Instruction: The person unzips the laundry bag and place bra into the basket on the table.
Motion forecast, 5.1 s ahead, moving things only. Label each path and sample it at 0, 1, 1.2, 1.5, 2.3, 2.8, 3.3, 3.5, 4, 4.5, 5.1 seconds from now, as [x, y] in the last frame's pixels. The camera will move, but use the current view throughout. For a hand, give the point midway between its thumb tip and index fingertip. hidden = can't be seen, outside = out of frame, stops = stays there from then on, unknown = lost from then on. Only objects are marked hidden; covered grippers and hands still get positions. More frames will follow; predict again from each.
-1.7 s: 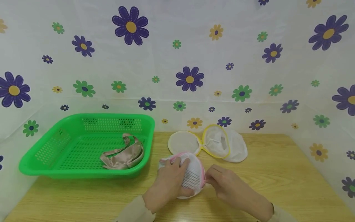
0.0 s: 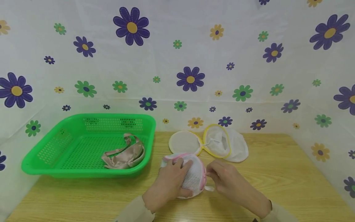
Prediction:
white mesh laundry bag with pink zipper: [188, 176] [188, 175] [188, 175] [188, 175] [189, 173] [191, 167] [189, 165] [189, 166] stops
left hand: [185, 173] [185, 174] [185, 174] [186, 174] [185, 174] [182, 170] [180, 177] [180, 179] [179, 180] [178, 180] [174, 178]
right hand: [199, 170] [199, 167] [200, 167] [200, 166] [200, 164] [197, 171] [193, 177] [191, 177] [192, 176] [195, 175] [196, 175]

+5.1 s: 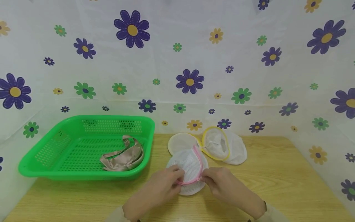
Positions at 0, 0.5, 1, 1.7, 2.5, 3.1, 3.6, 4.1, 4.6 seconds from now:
left hand: [173, 180] [171, 178] [171, 178] [170, 178] [169, 176] [181, 176] stops

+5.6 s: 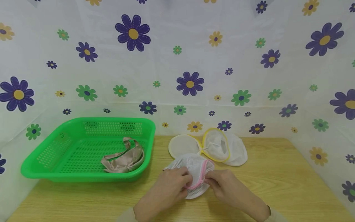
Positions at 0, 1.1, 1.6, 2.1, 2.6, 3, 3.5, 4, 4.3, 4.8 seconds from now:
white mesh laundry bag with pink zipper: [194, 173] [193, 173] [194, 173] [193, 173] [193, 173] [193, 173] [195, 173] [199, 178] stops
left hand: [181, 183] [180, 184] [180, 184] [180, 184] [179, 184] [179, 185] [187, 179] [189, 176] stops
right hand: [197, 177] [199, 176] [200, 175] [200, 174] [201, 172] [201, 171] [201, 168] [201, 170] [203, 169] [206, 167]

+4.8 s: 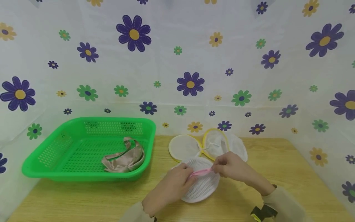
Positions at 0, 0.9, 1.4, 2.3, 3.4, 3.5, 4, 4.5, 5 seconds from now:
left hand: [188, 175] [188, 172] [187, 171] [184, 171] [183, 171] [182, 171] [180, 169] [191, 173] [183, 177]
right hand: [206, 167] [208, 165] [210, 165] [215, 168] [216, 170] [215, 171] [214, 173] [209, 161] [199, 175]

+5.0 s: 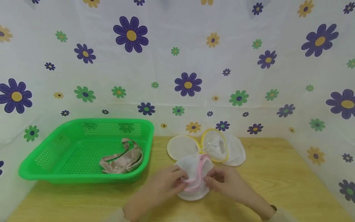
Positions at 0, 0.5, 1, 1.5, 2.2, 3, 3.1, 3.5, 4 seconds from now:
white mesh laundry bag with pink zipper: [194, 176] [188, 176] [200, 174] [202, 176] [198, 176] [194, 177] stops
left hand: [181, 178] [186, 180] [172, 164] [172, 181] [174, 187] [170, 186] stops
right hand: [198, 175] [200, 176] [218, 178] [221, 175] [194, 176] [196, 178] [194, 175] [195, 182] [198, 187]

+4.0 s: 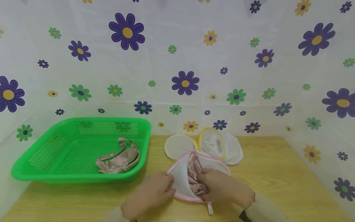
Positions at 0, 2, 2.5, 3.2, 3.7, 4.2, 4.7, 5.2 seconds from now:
white mesh laundry bag with pink zipper: [192, 176] [225, 193] [263, 167] [265, 156] [264, 158] [270, 158] stops
beige satin bra: [196, 175] [236, 188] [271, 166] [272, 153] [276, 147] [280, 135] [268, 132] [242, 134]
left hand: [168, 184] [171, 193] [158, 195] [132, 174] [110, 170] [102, 171] stops
right hand: [195, 186] [237, 195] [269, 174] [264, 158] [276, 147] [277, 137] [264, 136] [244, 138]

